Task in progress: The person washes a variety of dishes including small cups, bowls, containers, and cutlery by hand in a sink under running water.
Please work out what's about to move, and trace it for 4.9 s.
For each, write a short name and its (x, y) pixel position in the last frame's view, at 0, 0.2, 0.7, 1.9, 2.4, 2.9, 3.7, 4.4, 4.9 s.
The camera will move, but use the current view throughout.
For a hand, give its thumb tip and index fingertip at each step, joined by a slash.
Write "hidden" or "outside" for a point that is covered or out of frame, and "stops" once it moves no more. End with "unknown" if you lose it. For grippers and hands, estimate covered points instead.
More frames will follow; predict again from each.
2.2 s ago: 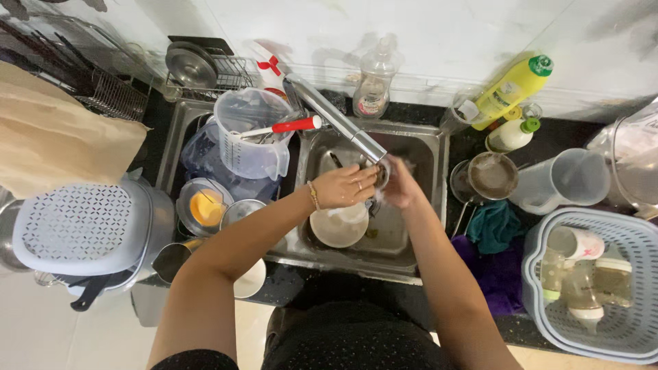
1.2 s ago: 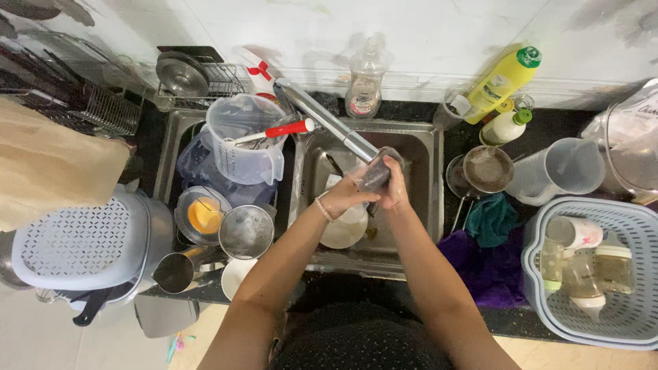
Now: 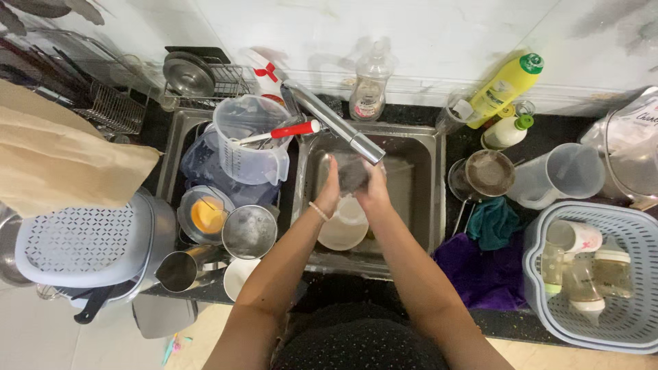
small clear plastic cup: (354, 175) (354, 170) (371, 178) (366, 175) (369, 172) (385, 168) (393, 197) (350, 216) (350, 216)
tall clear plastic cup with white label: (455, 113) (455, 113) (455, 113) (455, 113) (455, 113) (455, 113) (455, 113) (452, 117) (348, 192)
brown scouring pad: (353, 177) (342, 184) (345, 217) hidden hidden hidden (344, 225) (339, 241) (337, 245)
left hand: (332, 159)/(354, 160) (332, 166)/(331, 190) (349, 210)/(346, 207) (375, 198)/(379, 165) (375, 168)/(375, 170) (385, 144)/(376, 143) (354, 228)/(341, 224) (349, 245)/(331, 233) (346, 249)/(332, 233)
right hand: (370, 161)/(366, 152) (365, 140)/(372, 133) (353, 175)/(378, 159) (390, 158)/(369, 153) (388, 157)/(367, 154) (407, 160)/(377, 154) (387, 197)/(399, 186) (455, 131)/(493, 105) (357, 188)/(364, 178)

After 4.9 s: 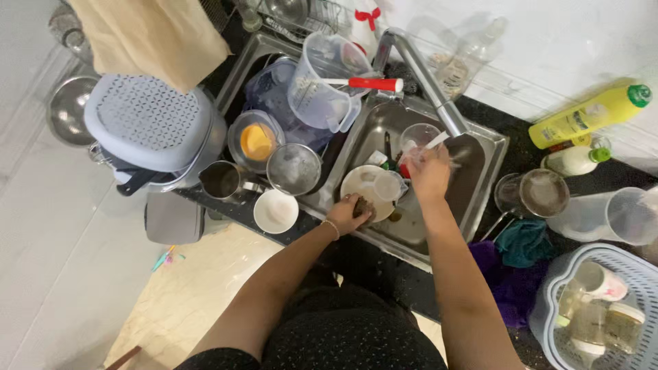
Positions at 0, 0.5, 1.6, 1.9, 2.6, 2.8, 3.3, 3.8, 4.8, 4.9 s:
tall clear plastic cup with white label: (422, 147) (416, 144) (430, 142) (428, 138) (456, 132) (455, 135) (464, 148) (471, 141) (480, 139) (489, 130)
brown scouring pad: (362, 208) (356, 197) hidden hidden hidden hidden (441, 148) (455, 146) (416, 124) (467, 137)
left hand: (370, 213)/(360, 195) (364, 205)/(352, 192) (430, 163)/(436, 146) (430, 154)/(435, 138) (429, 121)/(441, 129) (440, 123)/(438, 136) (455, 157)/(444, 146) (449, 159)/(449, 153) (436, 120)/(428, 118) (466, 140)/(461, 124)
right hand: (409, 157)/(420, 149) (441, 129)/(414, 129) (411, 159)/(424, 129) (414, 165)/(428, 124) (415, 148)/(428, 123) (411, 165)/(433, 138) (470, 135)/(442, 142) (469, 125)/(455, 128) (513, 138)/(481, 128) (508, 131)/(469, 122)

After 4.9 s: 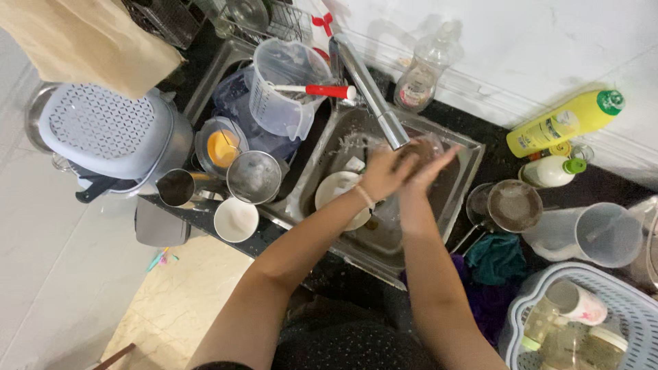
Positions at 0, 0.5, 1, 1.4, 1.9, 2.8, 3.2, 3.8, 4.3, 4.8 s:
tall clear plastic cup with white label: (418, 154) (410, 163) (414, 165) (411, 164) (411, 158) (411, 159) (406, 157) (404, 157) (412, 159) (411, 159)
brown scouring pad: (411, 156) (406, 160) (379, 154) (409, 167) (411, 158) (410, 159) (406, 157) (403, 157) (413, 161) (414, 160)
left hand: (409, 159)/(406, 142) (412, 165)/(415, 146) (390, 145)/(385, 137) (402, 177)/(415, 158) (394, 169)/(414, 146) (396, 171)/(408, 145) (392, 169)/(404, 142) (390, 171)/(404, 143) (401, 171)/(410, 147) (401, 168)/(407, 150)
right hand: (461, 150)/(426, 138) (434, 140)/(408, 139) (463, 152)/(431, 143) (438, 154)/(417, 146) (443, 149)/(412, 146) (441, 148)/(408, 133) (439, 145)/(410, 136) (440, 144)/(410, 136) (448, 150)/(421, 138) (448, 149)/(425, 135)

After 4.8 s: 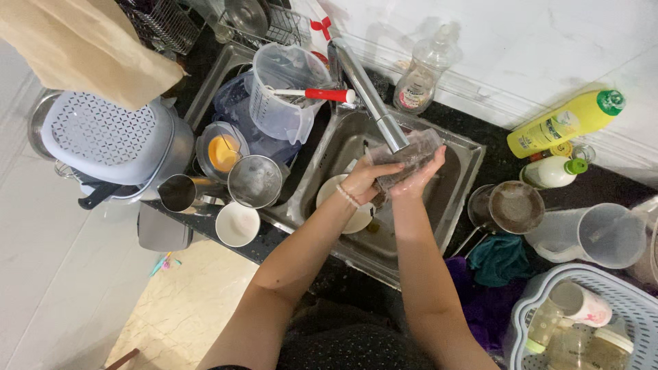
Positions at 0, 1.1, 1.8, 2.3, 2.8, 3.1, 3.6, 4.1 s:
tall clear plastic cup with white label: (406, 160) (408, 161) (410, 157) (407, 161) (393, 188) (388, 183) stops
brown scouring pad: (409, 161) (411, 164) (411, 163) (407, 164) (331, 200) (334, 214) stops
purple cloth: (478, 302) (478, 302) (478, 302) (478, 302) (478, 302) (478, 302) (445, 302) (464, 337)
left hand: (399, 168)/(404, 150) (402, 180)/(412, 160) (393, 181)/(408, 149) (396, 177)/(407, 148) (374, 179)/(364, 181) (381, 139)/(379, 120) (353, 172)/(351, 168) (423, 328)/(436, 303)
right hand: (446, 147)/(423, 133) (437, 153)/(412, 147) (459, 162)/(422, 136) (452, 159)/(421, 138) (412, 176)/(396, 176) (403, 214)/(395, 227) (428, 300)/(457, 291) (450, 312)/(456, 311)

